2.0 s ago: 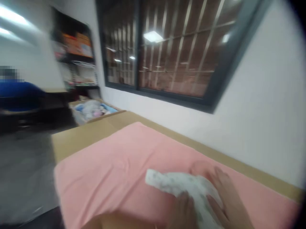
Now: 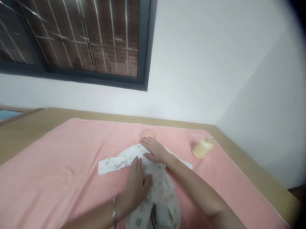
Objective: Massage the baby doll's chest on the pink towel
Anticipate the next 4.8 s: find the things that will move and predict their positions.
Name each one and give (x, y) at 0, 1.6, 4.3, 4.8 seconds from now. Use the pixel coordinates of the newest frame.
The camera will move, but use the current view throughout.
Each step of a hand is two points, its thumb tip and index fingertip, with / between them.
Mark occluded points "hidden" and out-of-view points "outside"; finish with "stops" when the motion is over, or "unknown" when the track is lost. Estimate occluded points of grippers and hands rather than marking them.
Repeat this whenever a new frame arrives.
left hand: (147, 175)/(140, 159) (155, 169)/(150, 155) (146, 144)/(156, 140) (149, 145)/(160, 142)
right hand: (144, 155)/(140, 143) (160, 180)/(156, 166) (138, 172)/(139, 148) (139, 172)/(140, 146)

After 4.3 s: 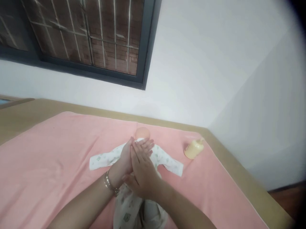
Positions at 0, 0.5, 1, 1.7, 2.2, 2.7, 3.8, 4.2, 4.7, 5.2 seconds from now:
baby doll in white patterned onesie: (142, 181) (142, 181) (142, 181) (143, 173) (142, 176) (142, 175) (142, 175) stops
left hand: (139, 142)/(149, 138) (142, 143)/(153, 140) (133, 140)/(147, 134) (144, 172)/(149, 171) (144, 174)/(149, 174) (145, 177)/(150, 178) (143, 179)/(149, 178) (145, 179)/(149, 181) (139, 150)/(137, 144) (140, 146)/(136, 143)
right hand: (128, 168)/(132, 145) (130, 168)/(133, 142) (133, 159)/(135, 136) (129, 151)/(125, 149) (135, 154)/(130, 150) (135, 156)/(129, 151) (132, 153)/(128, 151) (138, 157)/(133, 150) (146, 156)/(146, 146) (151, 142)/(150, 146)

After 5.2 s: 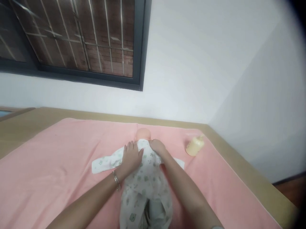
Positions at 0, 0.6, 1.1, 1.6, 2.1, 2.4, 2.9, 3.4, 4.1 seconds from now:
left hand: (141, 146)/(137, 144) (141, 145)/(137, 146) (143, 146)/(138, 146) (143, 148)/(138, 145) (144, 147)/(139, 144) (142, 142)/(138, 146) (143, 140)/(138, 146) (143, 141)/(138, 146) (141, 149)/(138, 145)
right hand: (152, 142)/(152, 146) (151, 142)/(151, 145) (151, 142)/(151, 146) (150, 143)/(150, 146) (150, 142)/(150, 145) (146, 147)/(149, 144) (146, 141)/(149, 145) (146, 142)/(150, 145) (146, 147)/(149, 143)

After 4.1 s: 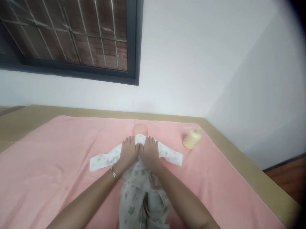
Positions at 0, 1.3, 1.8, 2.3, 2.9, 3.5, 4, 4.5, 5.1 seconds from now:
left hand: (138, 145)/(135, 141) (140, 144)/(136, 143) (139, 145)/(135, 142) (139, 147)/(135, 141) (137, 136)/(135, 142) (137, 136)/(135, 143) (137, 136)/(135, 142) (140, 147)/(135, 140) (138, 142)/(135, 144)
right hand: (143, 143)/(147, 139) (148, 136)/(149, 140) (149, 137)/(149, 141) (149, 138)/(149, 142) (147, 137)/(148, 142) (146, 138)/(148, 142) (146, 137)/(147, 141) (147, 142)/(149, 141) (148, 140)/(149, 142)

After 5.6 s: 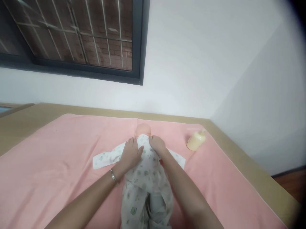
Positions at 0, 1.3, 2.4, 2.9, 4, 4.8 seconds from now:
left hand: (142, 146)/(139, 142) (143, 141)/(137, 140) (142, 137)/(137, 141) (141, 137)/(137, 141) (143, 172)/(147, 162) (146, 173)/(150, 165)
right hand: (151, 137)/(151, 141) (148, 143)/(151, 140) (148, 138)/(151, 141) (148, 138)/(151, 141) (138, 143)/(133, 135) (139, 151)/(135, 141)

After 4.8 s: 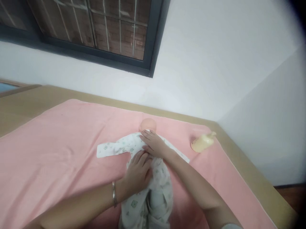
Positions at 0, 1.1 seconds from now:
left hand: (149, 169)/(154, 161) (151, 163)/(155, 160)

